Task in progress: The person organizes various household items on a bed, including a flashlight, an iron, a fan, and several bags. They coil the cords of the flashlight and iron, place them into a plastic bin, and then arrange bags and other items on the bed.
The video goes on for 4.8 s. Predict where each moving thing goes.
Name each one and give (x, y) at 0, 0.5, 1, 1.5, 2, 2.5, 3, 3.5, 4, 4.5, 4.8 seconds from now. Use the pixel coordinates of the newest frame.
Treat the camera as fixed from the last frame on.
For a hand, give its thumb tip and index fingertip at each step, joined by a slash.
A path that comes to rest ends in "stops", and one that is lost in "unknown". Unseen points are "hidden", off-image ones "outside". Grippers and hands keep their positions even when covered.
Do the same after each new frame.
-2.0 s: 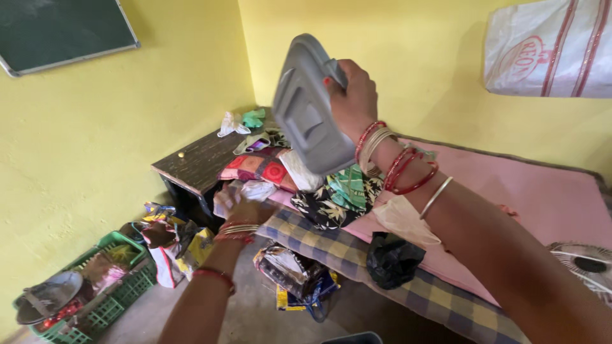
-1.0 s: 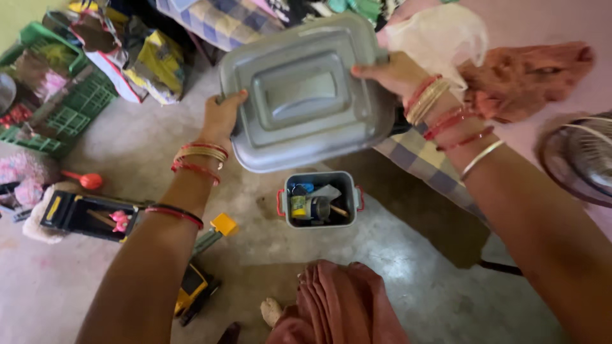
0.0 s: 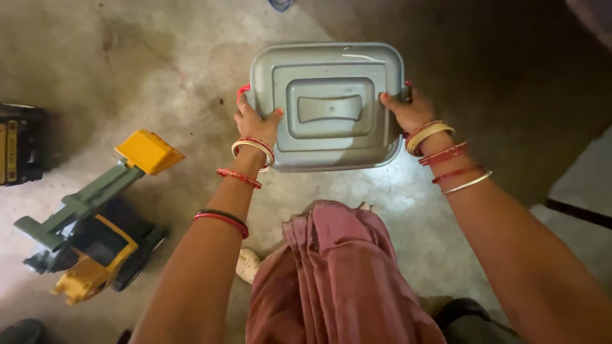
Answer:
gray plastic bin lid: (328, 107) (315, 118) (310, 127) (347, 145) outside hidden outside outside outside outside outside
gray plastic bin with red latches: (398, 133) (335, 134) (303, 134) (359, 162) outside hidden outside outside outside outside outside
left hand: (281, 113)/(240, 92) (267, 120)/(254, 114) (261, 128)/(241, 110) (309, 142)/(299, 128) unknown
right hand: (381, 94)/(398, 84) (363, 108)/(371, 102) (353, 113)/(384, 102) (416, 136)/(425, 145) unknown

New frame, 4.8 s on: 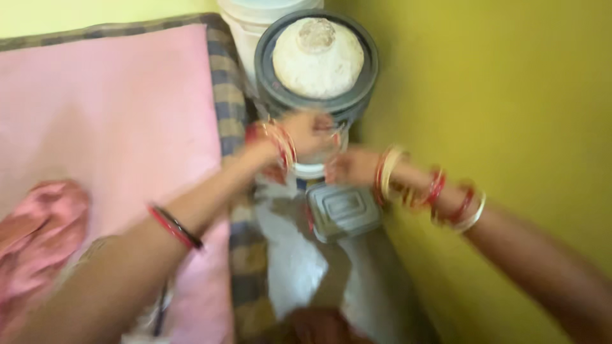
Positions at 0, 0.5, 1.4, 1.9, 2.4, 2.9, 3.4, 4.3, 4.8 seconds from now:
gray lidded bin with red latches: (116, 0) (116, 0) outside outside outside (346, 167) (364, 191) (344, 177) (344, 177)
small wire cage fan: (108, 266) (108, 266) (108, 266) (108, 266) (108, 266) (108, 266) (108, 266) (108, 266) (104, 303)
left hand: (341, 140)/(333, 119) outside outside outside outside (304, 165)/(279, 180) (338, 209)/(310, 212) (55, 311)/(31, 335) (55, 333)/(83, 334)
right hand: (330, 181)/(327, 178) outside outside outside outside (382, 136)/(385, 138) (394, 185)/(398, 176) (144, 231)/(186, 212) (123, 254)/(149, 231)

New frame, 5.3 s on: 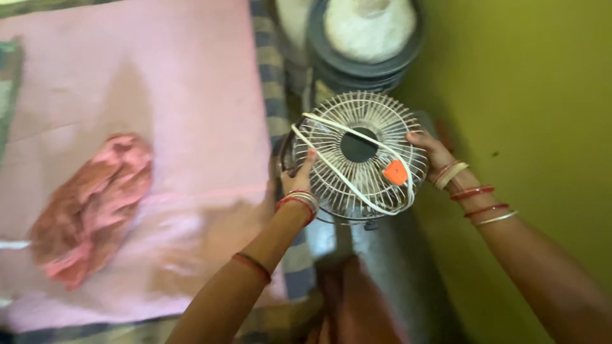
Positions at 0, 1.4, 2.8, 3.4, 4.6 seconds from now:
small wire cage fan: (357, 156) (430, 145) outside hidden hidden
left hand: (310, 152)/(289, 150) (351, 148)/(341, 150) outside unknown
right hand: (409, 135)/(395, 127) (432, 131)/(470, 93) outside unknown

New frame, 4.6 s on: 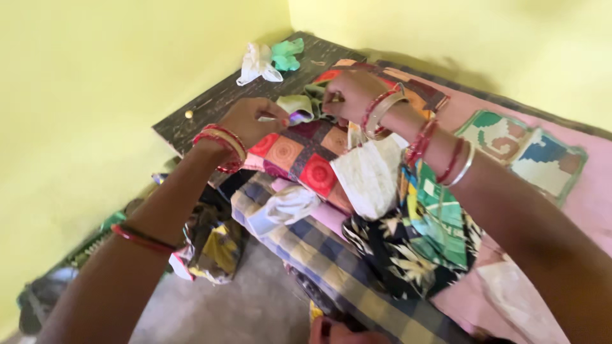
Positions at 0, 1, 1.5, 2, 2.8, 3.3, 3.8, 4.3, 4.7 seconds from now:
olive green towel with purple stripe: (304, 105) (312, 99) (293, 78) (446, 7) (480, 68) outside outside outside outside
left hand: (283, 128)/(284, 127) (286, 143)/(298, 125) (309, 32)/(309, 12) (366, 59)/(375, 41) outside outside outside outside outside
right hand: (327, 107)/(330, 108) (290, 115)/(295, 114) (305, 32)/(303, 26) outside outside outside outside outside unknown

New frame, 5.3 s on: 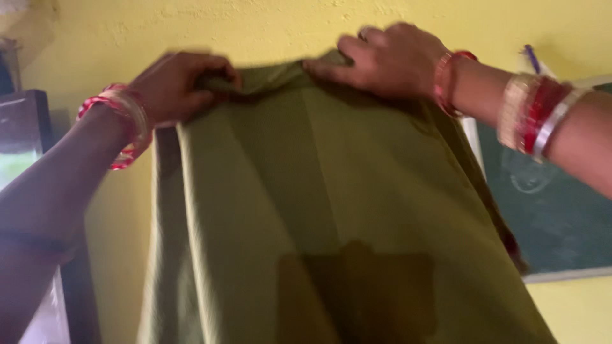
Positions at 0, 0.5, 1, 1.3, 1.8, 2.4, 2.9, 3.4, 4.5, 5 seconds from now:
olive green towel with purple stripe: (335, 210) (297, 192) (295, 186) (277, 191) (264, 227) (274, 280) hidden hidden hidden hidden
left hand: (218, 98)/(239, 81) (239, 84)/(265, 68) (243, 63)/(250, 49) (200, 101)/(208, 80) (193, 146)/(196, 141) (420, 261)/(429, 245) outside unknown
right hand: (355, 68)/(307, 67) (341, 66)/(317, 51) (330, 66)/(291, 31) (311, 47)/(306, 28) (377, 148)/(363, 113) (417, 291)/(395, 259) outside unknown

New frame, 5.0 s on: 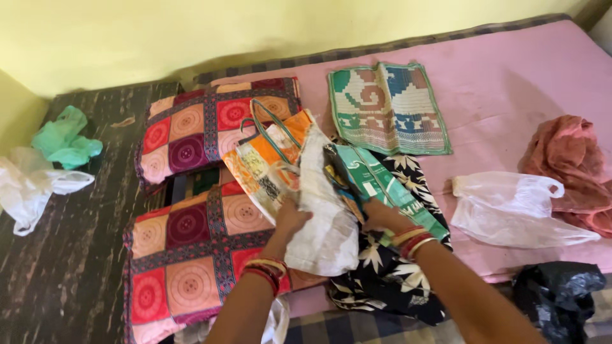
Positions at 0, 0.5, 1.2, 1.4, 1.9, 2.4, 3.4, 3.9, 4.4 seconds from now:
white woven tote bag: (320, 210) (339, 203) (343, 216) (335, 203) (344, 205) (334, 221) (315, 211) (318, 248) (312, 210)
green printed shopping bag: (382, 189) (382, 189) (382, 189) (382, 189) (382, 189) (382, 189) (397, 127) (366, 134) (366, 210)
left hand: (311, 213)/(298, 207) (344, 172)/(337, 175) (339, 200)/(334, 200) (305, 208)/(304, 189) (317, 223)/(296, 197) (349, 196)/(337, 199) (268, 179)/(279, 181) (253, 181)/(272, 182) (305, 211)/(291, 191)
right hand: (364, 223)/(360, 204) (346, 182)/(352, 169) (346, 219)/(346, 196) (370, 203)/(369, 192) (401, 198)/(395, 206) (341, 229)/(328, 209) (419, 113)/(415, 93) (424, 113)/(422, 95) (357, 227)/(362, 207)

